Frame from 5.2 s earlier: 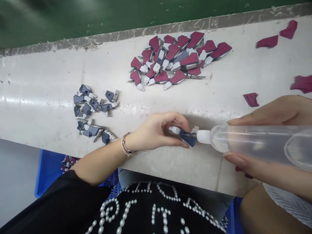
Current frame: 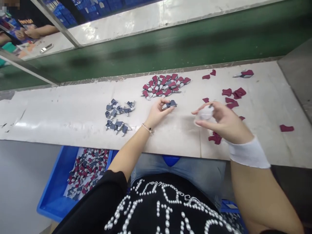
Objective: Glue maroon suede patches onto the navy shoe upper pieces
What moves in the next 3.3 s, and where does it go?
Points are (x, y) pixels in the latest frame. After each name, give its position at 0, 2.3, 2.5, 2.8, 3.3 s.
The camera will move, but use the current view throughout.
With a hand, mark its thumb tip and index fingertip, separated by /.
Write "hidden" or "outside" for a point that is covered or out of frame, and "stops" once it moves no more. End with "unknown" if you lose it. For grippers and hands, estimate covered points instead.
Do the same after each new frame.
left hand: (175, 107)/(169, 104) (199, 161)/(198, 158) (194, 158)/(193, 155) (194, 153)/(191, 150) (219, 177)/(215, 175)

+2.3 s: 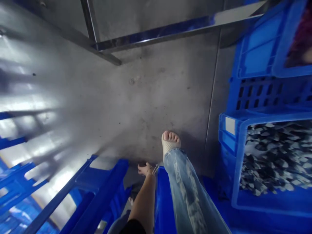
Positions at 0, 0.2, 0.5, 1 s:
left hand: (159, 154)/(156, 150) (157, 156)/(154, 152) (151, 154)/(148, 154) (175, 171)/(174, 175)

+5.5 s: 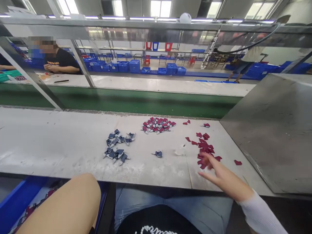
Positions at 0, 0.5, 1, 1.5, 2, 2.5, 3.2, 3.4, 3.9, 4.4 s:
clear glue bottle with needle tip: (179, 151) (183, 136) (194, 138) (191, 137) (190, 137) (191, 137) (191, 140) (191, 139) (192, 140) (194, 139)
navy and grey shoe upper piece: (158, 154) (160, 157) (169, 140) (173, 145) stops
right hand: (199, 172)/(198, 163) (178, 136)/(177, 135) (190, 137)/(189, 137) (183, 135)/(187, 138) (183, 135)/(186, 138) (184, 138)/(186, 136) (183, 140)/(184, 140) (184, 137)/(186, 140) (185, 140)/(188, 142) (187, 137)/(190, 141)

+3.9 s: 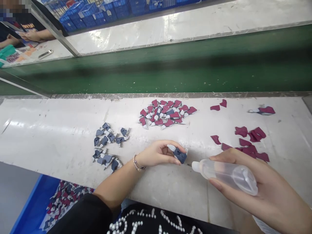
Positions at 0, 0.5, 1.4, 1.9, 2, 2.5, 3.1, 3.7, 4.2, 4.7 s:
clear glue bottle with needle tip: (226, 175) (231, 172) (228, 170) (230, 180) (228, 179) (225, 177) (243, 179) (200, 147) (188, 146) (240, 167)
navy and grey shoe upper piece: (179, 155) (181, 157) (184, 163) (182, 162) (183, 163) (183, 163) (179, 158) (178, 162) (175, 164) (176, 145)
left hand: (182, 167)/(185, 153) (182, 170)/(183, 154) (185, 177)/(187, 163) (182, 177)/(184, 158) (182, 178)/(184, 158) (182, 175)/(185, 159) (181, 171)/(179, 154) (178, 183)/(177, 158) (176, 185)/(175, 160) (173, 147)/(180, 143)
right hand: (207, 177)/(213, 173) (212, 170)/(218, 167) (209, 173)/(212, 164) (210, 181)/(211, 174) (209, 185)/(209, 174) (208, 183)/(208, 173) (223, 182)/(224, 167) (194, 151)/(197, 140) (183, 150)/(187, 142) (227, 167)/(227, 154)

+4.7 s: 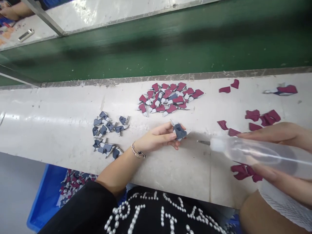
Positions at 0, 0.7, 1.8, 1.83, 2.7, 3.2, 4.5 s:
clear glue bottle with needle tip: (258, 154) (245, 163) (252, 134) (242, 131) (183, 131) stops
navy and grey shoe upper piece: (179, 132) (182, 146) (181, 145) (182, 147) (193, 160) (194, 158) (184, 155)
maroon suede patch: (223, 125) (223, 125) (223, 125) (223, 125) (223, 125) (234, 141) (198, 167)
left hand: (176, 135)/(184, 130) (180, 153)/(189, 146) (181, 157)/(185, 145) (182, 159)/(186, 147) (196, 174)/(194, 159) (196, 172)/(192, 155) (189, 164)/(185, 155)
right hand: (241, 154)/(241, 140) (229, 165)/(226, 157) (235, 145)/(239, 124) (227, 141)/(228, 121) (217, 123)/(221, 122) (225, 144)/(230, 139) (197, 165)/(192, 162)

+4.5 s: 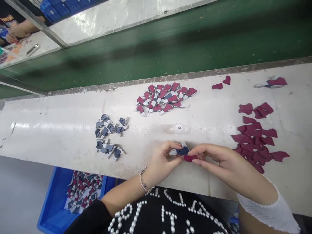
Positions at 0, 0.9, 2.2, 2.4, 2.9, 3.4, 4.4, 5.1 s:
clear glue bottle with needle tip: (178, 128) (178, 128) (178, 128) (178, 128) (178, 128) (178, 128) (178, 128) (196, 139)
navy and grey shoe upper piece: (181, 151) (184, 152) (183, 155) (181, 155) (185, 154) (185, 163) (142, 103) hidden
maroon suede patch: (190, 158) (188, 152) (188, 154) (187, 154) (187, 154) (161, 134) (127, 106) hidden
left hand: (186, 158)/(182, 150) (190, 162)/(187, 149) (190, 165)/(188, 155) (188, 164)/(185, 154) (185, 163)/(184, 149) (192, 174)/(179, 169) (147, 105)/(144, 110) (126, 126)/(127, 121)
right hand: (192, 158)/(188, 157) (188, 152)/(190, 153) (186, 148)/(190, 159) (185, 149)/(183, 157) (190, 160)/(178, 149) (196, 167)/(177, 159) unknown

